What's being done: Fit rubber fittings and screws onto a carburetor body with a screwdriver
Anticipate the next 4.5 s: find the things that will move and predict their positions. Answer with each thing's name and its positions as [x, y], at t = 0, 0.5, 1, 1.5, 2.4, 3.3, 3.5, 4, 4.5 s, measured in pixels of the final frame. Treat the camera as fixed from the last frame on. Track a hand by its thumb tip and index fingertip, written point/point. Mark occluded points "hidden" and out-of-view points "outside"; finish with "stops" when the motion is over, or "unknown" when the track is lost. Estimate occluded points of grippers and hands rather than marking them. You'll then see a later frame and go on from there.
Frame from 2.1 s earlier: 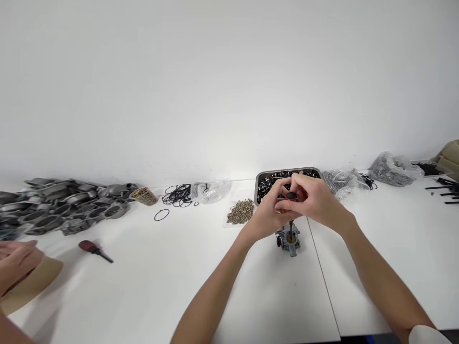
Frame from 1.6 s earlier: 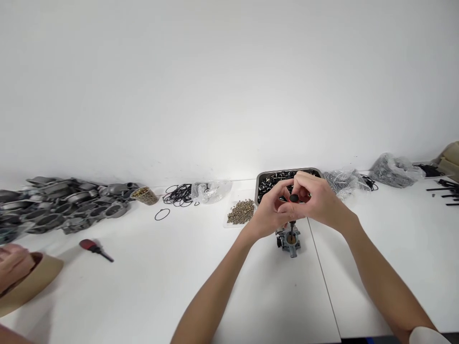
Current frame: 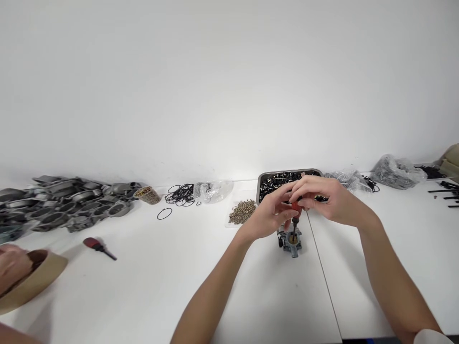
red and black handled screwdriver: [296, 212] [294, 214] [300, 215] [303, 219] [298, 226] [296, 226] [295, 229] [296, 225] [252, 209]
gray metal carburetor body: [291, 240] [291, 240] [307, 251] [307, 257] [290, 263] [284, 257] [285, 255] [291, 247] [288, 243]
left hand: [305, 212]/[306, 188] [303, 217]/[305, 187] [309, 219]/[306, 184] [314, 231]/[313, 197] [307, 234]/[311, 205] [306, 236]/[312, 198] [304, 235]/[313, 206] [303, 233]/[313, 202] [258, 212]/[266, 187]
right hand: [297, 201]/[291, 205] [299, 204]/[288, 207] [299, 210]/[296, 207] [295, 219]/[306, 216] [291, 223]/[296, 223] [292, 224]/[297, 222] [300, 221]/[290, 227] [293, 225]/[292, 220] [298, 251]/[293, 234]

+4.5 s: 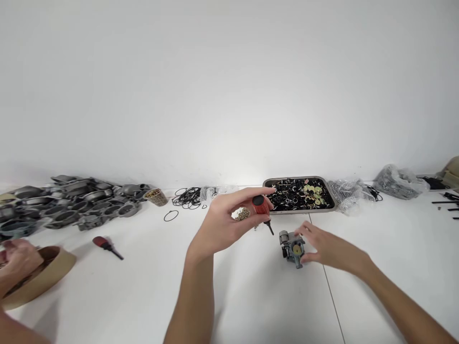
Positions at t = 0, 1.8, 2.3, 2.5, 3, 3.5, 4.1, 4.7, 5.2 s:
red and black handled screwdriver: [263, 211] [271, 214] [285, 225] [281, 232] [242, 209] [223, 214] [223, 218] [221, 221] [227, 224]
left hand: [268, 215]/[276, 192] [277, 218]/[290, 195] [287, 215]/[283, 205] [272, 222]/[267, 217] [233, 206]/[232, 209] [209, 211]/[211, 218] [212, 215]/[211, 221] [210, 214]/[210, 222] [217, 215]/[215, 223]

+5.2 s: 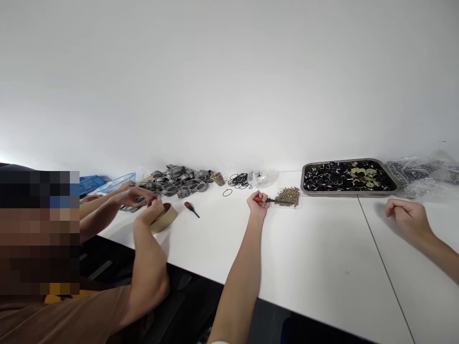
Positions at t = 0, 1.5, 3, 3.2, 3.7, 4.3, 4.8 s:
left hand: [259, 191]/[258, 197] [259, 188]/[260, 193] [262, 185]/[263, 191] [261, 185]/[262, 192] [249, 191]/[249, 195] [252, 191]/[251, 194] [256, 186]/[256, 192]
right hand: [393, 211]/[392, 218] [384, 218]/[380, 225] [381, 220]/[377, 226] stops

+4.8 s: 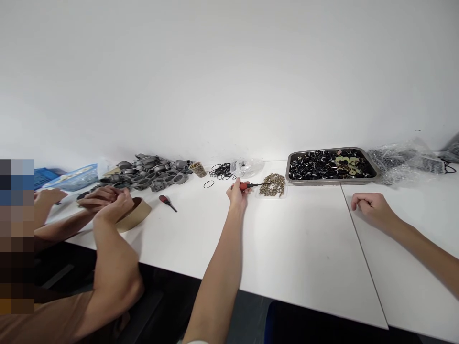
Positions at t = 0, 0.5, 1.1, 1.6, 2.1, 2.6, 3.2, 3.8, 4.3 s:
red and black handled screwdriver: [250, 185] [245, 186] [247, 187] [253, 184] [255, 182] [252, 187] [251, 186] [237, 189] [239, 188]
left hand: [240, 177]/[240, 183] [233, 179]/[234, 184] [237, 180]/[236, 184] [243, 176]/[243, 181] [246, 171]/[249, 180] [241, 173]/[243, 182] [240, 173]/[241, 181] [224, 179]/[225, 185] [228, 179]/[229, 184]

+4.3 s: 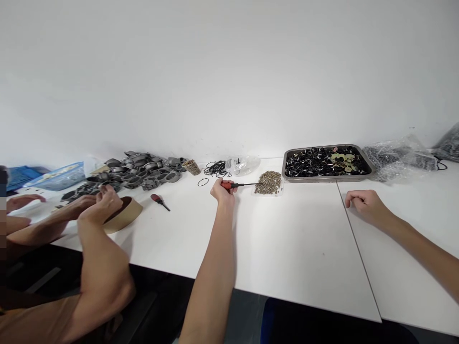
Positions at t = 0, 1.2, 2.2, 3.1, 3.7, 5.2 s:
red and black handled screwdriver: [235, 185] [247, 179] [247, 181] [242, 184] stops
left hand: [223, 177]/[223, 182] [235, 166]/[241, 177] [236, 170]/[239, 177] [233, 175]/[233, 180] stops

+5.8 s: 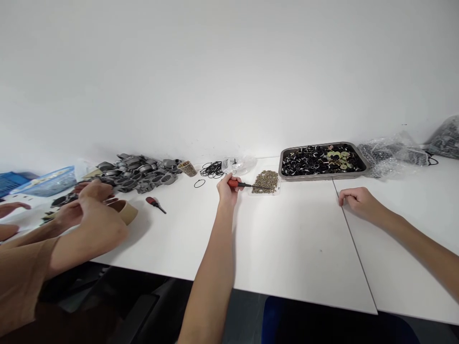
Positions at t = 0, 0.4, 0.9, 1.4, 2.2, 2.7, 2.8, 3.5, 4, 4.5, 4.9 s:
red and black handled screwdriver: [242, 184] [241, 183] [240, 185] [237, 183] [244, 183] [239, 181] [237, 181] [248, 181] [247, 181] [238, 180] [233, 181]
left hand: [232, 173]/[232, 179] [233, 173]/[232, 179] [232, 172]/[231, 179] [228, 173]/[227, 178] [235, 172]/[234, 178] [228, 171]/[228, 177] [226, 172]/[226, 177] [239, 170]/[239, 176] [237, 168]/[236, 175] [227, 170]/[227, 176] [220, 175]/[220, 180]

